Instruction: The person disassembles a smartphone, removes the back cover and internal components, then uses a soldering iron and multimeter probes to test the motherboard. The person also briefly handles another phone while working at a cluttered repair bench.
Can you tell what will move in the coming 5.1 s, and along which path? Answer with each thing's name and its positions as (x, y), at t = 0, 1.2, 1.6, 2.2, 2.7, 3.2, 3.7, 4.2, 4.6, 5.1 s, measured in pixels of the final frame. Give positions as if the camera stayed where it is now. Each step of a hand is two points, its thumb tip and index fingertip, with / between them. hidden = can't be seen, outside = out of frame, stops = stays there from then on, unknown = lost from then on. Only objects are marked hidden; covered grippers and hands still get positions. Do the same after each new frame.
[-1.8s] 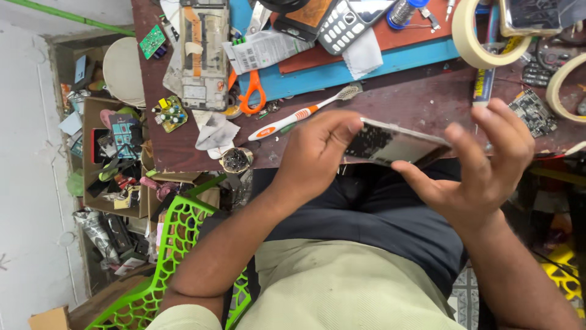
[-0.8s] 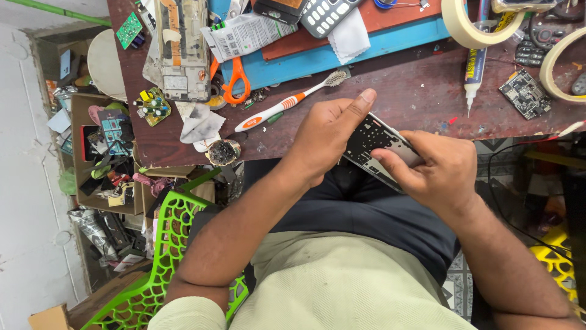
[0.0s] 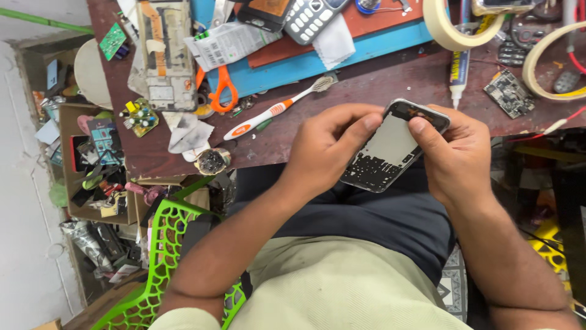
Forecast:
smartphone inner chassis with motherboard: (392, 147) (384, 141) (387, 131) (388, 143) (383, 145) (405, 96) (424, 88) (422, 87) (421, 89) (414, 84)
white and silver smartphone housing frame: (392, 147) (384, 141) (387, 131) (388, 143) (383, 145) (405, 96) (424, 88) (422, 87) (421, 89) (414, 84)
left hand: (371, 119)/(381, 116) (364, 86)/(381, 113) (354, 81)/(379, 95) (375, 90)/(383, 117) (371, 86)/(385, 118) (337, 83)/(367, 82) (357, 101)/(377, 113) (356, 91)/(377, 112) (357, 88)/(378, 111) (362, 113)/(377, 121)
right hand: (417, 123)/(409, 121) (383, 118)/(385, 112) (387, 112)/(386, 107) (382, 129)/(390, 129) (371, 134)/(388, 134) (444, 74)/(466, 46) (383, 111)/(401, 92) (378, 106)/(395, 91) (379, 108)/(394, 92) (408, 87)/(407, 80)

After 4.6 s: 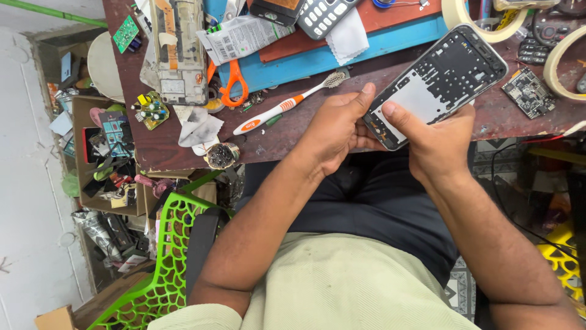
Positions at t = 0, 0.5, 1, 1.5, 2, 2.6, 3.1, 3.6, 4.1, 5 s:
smartphone inner chassis with motherboard: (435, 87) (428, 81) (396, 109) (387, 95) (380, 107) (374, 103) (377, 104) (382, 104) (385, 104) (391, 103)
white and silver smartphone housing frame: (435, 87) (428, 81) (396, 109) (387, 95) (380, 107) (374, 103) (377, 104) (381, 104) (382, 106) (391, 103)
left hand: (368, 85)/(390, 109) (373, 111)/(388, 119) (365, 80)/(378, 88) (354, 71)/(370, 72) (330, 62)/(393, 44) (325, 60)/(384, 42) (330, 60)/(389, 37) (338, 59)/(394, 38) (343, 57)/(396, 37) (337, 79)/(391, 50)
right hand: (390, 106)/(407, 89) (422, 85)/(420, 78) (383, 110)/(383, 101) (389, 105)/(385, 87) (382, 131)/(423, 59) (380, 160)/(385, 124) (375, 156)/(389, 120) (382, 155)/(399, 122) (388, 159)/(403, 126) (407, 121)/(422, 91)

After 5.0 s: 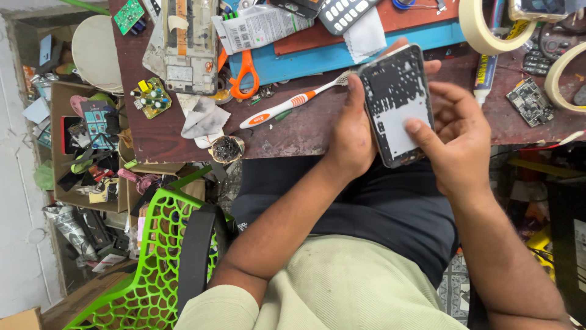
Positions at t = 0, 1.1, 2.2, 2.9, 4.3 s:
smartphone inner chassis with motherboard: (398, 105) hidden hidden hidden (421, 81)
white and silver smartphone housing frame: (398, 105) (417, 113) (397, 111) (396, 109) (425, 81)
left hand: (348, 78)/(401, 53) (333, 75)/(405, 65) (311, 79)/(391, 69) (391, 146)/(388, 61) (434, 115)/(387, 33)
right hand: (412, 124)/(428, 95) (409, 131)/(400, 120) (388, 126)/(390, 106) (372, 156)/(406, 106) (455, 109)/(421, 104)

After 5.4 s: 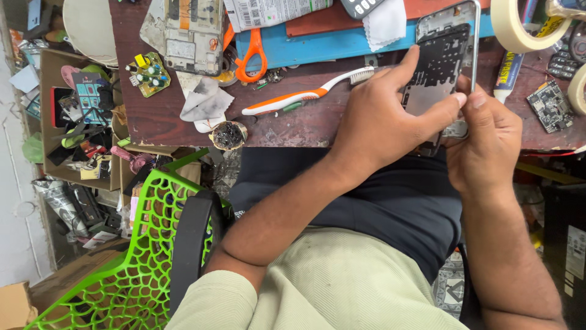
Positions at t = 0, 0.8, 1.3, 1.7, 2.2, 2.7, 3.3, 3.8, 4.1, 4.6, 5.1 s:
smartphone inner chassis with motherboard: (436, 82) (379, 101) (396, 90) (418, 98) (418, 98) (418, 98) (418, 98) (418, 98) (418, 98) (418, 98) hidden
white and silver smartphone housing frame: (451, 64) (460, 71) (467, 76) (444, 95) (438, 110) (434, 102) (416, 91) (413, 87) (433, 74) (450, 75) (472, 75)
left hand: (459, 102)/(410, 43) (372, 105)/(365, 53) (382, 99)/(379, 65) (396, 87)/(395, 75) (422, 73)/(414, 71) (432, 80)/(419, 77) (428, 88)/(421, 85) (433, 95)/(422, 96) (448, 97)/(433, 92) (429, 63)/(423, 62) (396, 88)/(395, 91)
right hand: (480, 95)/(455, 84) (518, 87)/(474, 93) (529, 83)/(489, 95) (505, 89)/(463, 107) (480, 93)/(434, 112) (472, 96)/(421, 108) (447, 112)/(417, 106) (429, 123)/(421, 113) (432, 127)/(434, 113) (475, 99)/(446, 98) (533, 92)/(480, 89)

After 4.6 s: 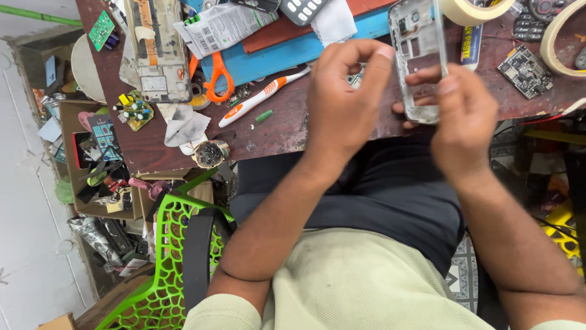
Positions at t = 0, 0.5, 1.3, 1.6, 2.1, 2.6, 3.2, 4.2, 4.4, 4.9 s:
white and silver smartphone housing frame: (419, 57) (444, 52) (416, 85) (413, 107) (414, 110) (412, 111) (412, 118) (412, 126) stops
left hand: (389, 50)/(386, 50) (372, 78)/(372, 82) (374, 77)/(368, 70) (388, 80)/(397, 59) (391, 80)/(399, 63) (387, 75)/(401, 52) (392, 80)/(406, 68) (393, 103)/(405, 83) (395, 99)/(399, 84) (380, 94)/(390, 80)
right hand: (447, 76)/(422, 80) (508, 57)/(456, 64) (477, 69)/(430, 96) (459, 82)/(415, 106) (454, 86)/(422, 116) (456, 88)/(428, 119) (456, 90)/(424, 119) (457, 95)/(424, 127) stops

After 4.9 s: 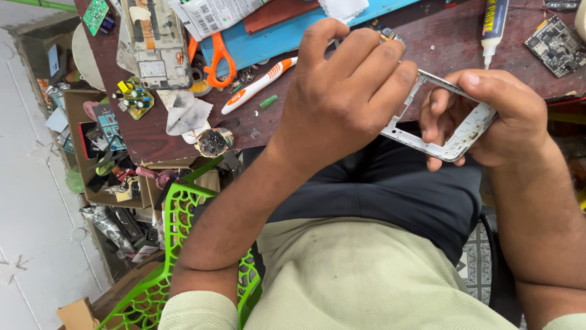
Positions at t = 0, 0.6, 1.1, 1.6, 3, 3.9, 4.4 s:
white and silver smartphone housing frame: (425, 106) (421, 110) (419, 108) (412, 107) (410, 108) stops
left hand: (393, 75)/(405, 60) (400, 80)/(396, 69) (393, 69)/(396, 66) (398, 73)/(399, 52) (397, 77)/(395, 66) stops
right hand: (476, 76)/(441, 110) (469, 80)/(435, 114) (466, 79)/(436, 112) (458, 71)/(433, 107) (454, 72)/(427, 107) stops

